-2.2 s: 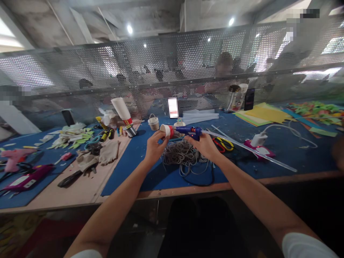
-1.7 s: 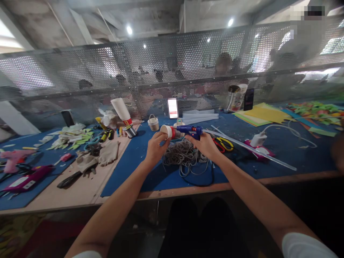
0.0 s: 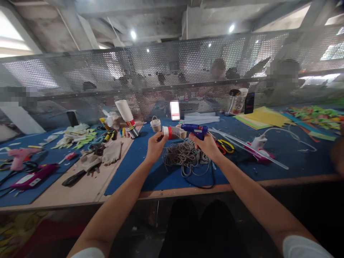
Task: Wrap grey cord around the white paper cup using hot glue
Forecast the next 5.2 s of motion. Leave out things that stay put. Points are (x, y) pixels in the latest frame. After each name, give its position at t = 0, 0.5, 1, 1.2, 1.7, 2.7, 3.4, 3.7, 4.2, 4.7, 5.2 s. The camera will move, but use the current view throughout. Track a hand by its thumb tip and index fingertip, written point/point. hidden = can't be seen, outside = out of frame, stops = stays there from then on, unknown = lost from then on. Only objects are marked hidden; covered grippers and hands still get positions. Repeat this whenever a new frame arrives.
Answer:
white paper cup with red band: (171, 133) (171, 133) (172, 133) (171, 133) (172, 134) (177, 139) (179, 141) stops
blue hot glue gun: (196, 130) (210, 133) (208, 139) (208, 141) (205, 145) hidden hidden hidden hidden hidden hidden
left hand: (168, 135)/(169, 138) (168, 136)/(169, 138) (168, 136)/(170, 135) (168, 136)/(170, 136) (169, 136)/(170, 138) (173, 140)/(173, 144) (175, 142)/(174, 146) stops
right hand: (190, 136)/(191, 139) (203, 134)/(206, 137) unknown

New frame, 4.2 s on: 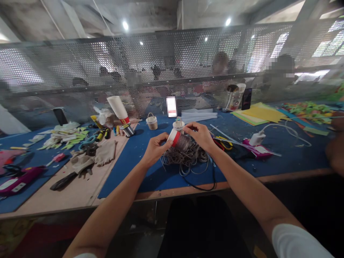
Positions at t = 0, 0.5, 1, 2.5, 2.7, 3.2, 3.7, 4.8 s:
white paper cup with red band: (178, 139) (178, 139) (178, 139) (174, 134) (173, 134) (173, 136) (176, 138) (178, 142)
left hand: (173, 142)/(171, 144) (173, 142)/(172, 144) (174, 142)/(172, 145) (168, 137)/(170, 135) (166, 134)/(168, 135) (169, 136)/(170, 138) (172, 139)/(172, 143) (173, 141)/(174, 144)
right hand: (184, 128)/(184, 130) (184, 130)/(183, 131) (184, 131)/(183, 132) (180, 136)/(181, 130) (179, 140)/(181, 128) (183, 133)/(183, 131) stops

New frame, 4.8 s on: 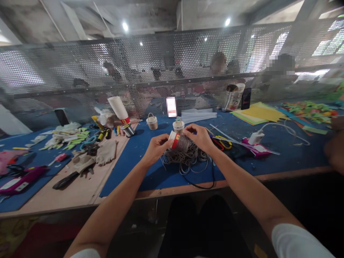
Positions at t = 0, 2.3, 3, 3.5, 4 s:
white paper cup with red band: (177, 141) (171, 136) (170, 135) (169, 134) (167, 133)
blue hot glue gun: hidden (206, 125) (191, 122) (187, 130) (185, 133)
left hand: (173, 141)/(174, 144) (167, 136)/(168, 138) (167, 133)/(168, 137) (166, 133)/(167, 136) (164, 133)/(165, 135)
right hand: (184, 132)/(185, 133) (206, 129)/(208, 133) (188, 127)/(189, 129) (184, 136)/(185, 139) (182, 139)/(187, 144)

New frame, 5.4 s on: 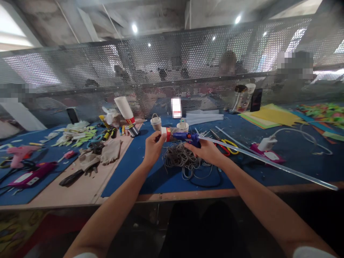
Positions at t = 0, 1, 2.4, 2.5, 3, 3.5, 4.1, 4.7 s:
blue hot glue gun: (188, 138) (188, 138) (190, 135) (191, 134) (192, 133) (192, 132) (192, 132) (190, 135)
right hand: (185, 145)/(187, 145) (186, 145)/(187, 145) (188, 142)/(193, 147) (188, 141)/(194, 148) (189, 140)/(197, 150) (190, 138)/(198, 151) (189, 139)/(196, 150) (187, 142)/(197, 154)

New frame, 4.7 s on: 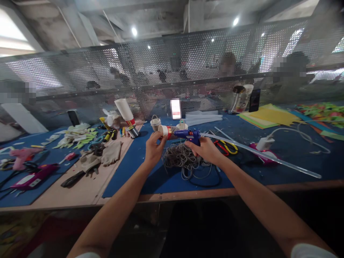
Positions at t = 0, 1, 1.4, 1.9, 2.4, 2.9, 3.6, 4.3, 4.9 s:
blue hot glue gun: (189, 135) (187, 138) (187, 138) (188, 136) (190, 134) (191, 133) (196, 127) (203, 128) (215, 140)
right hand: (186, 142)/(196, 154) (185, 146)/(192, 152) (185, 146)/(191, 152) (186, 143)/(194, 151) (187, 141)/(193, 150) (188, 140)/(194, 149) (191, 136)/(195, 143) (197, 133)/(199, 138) (210, 138)/(209, 144)

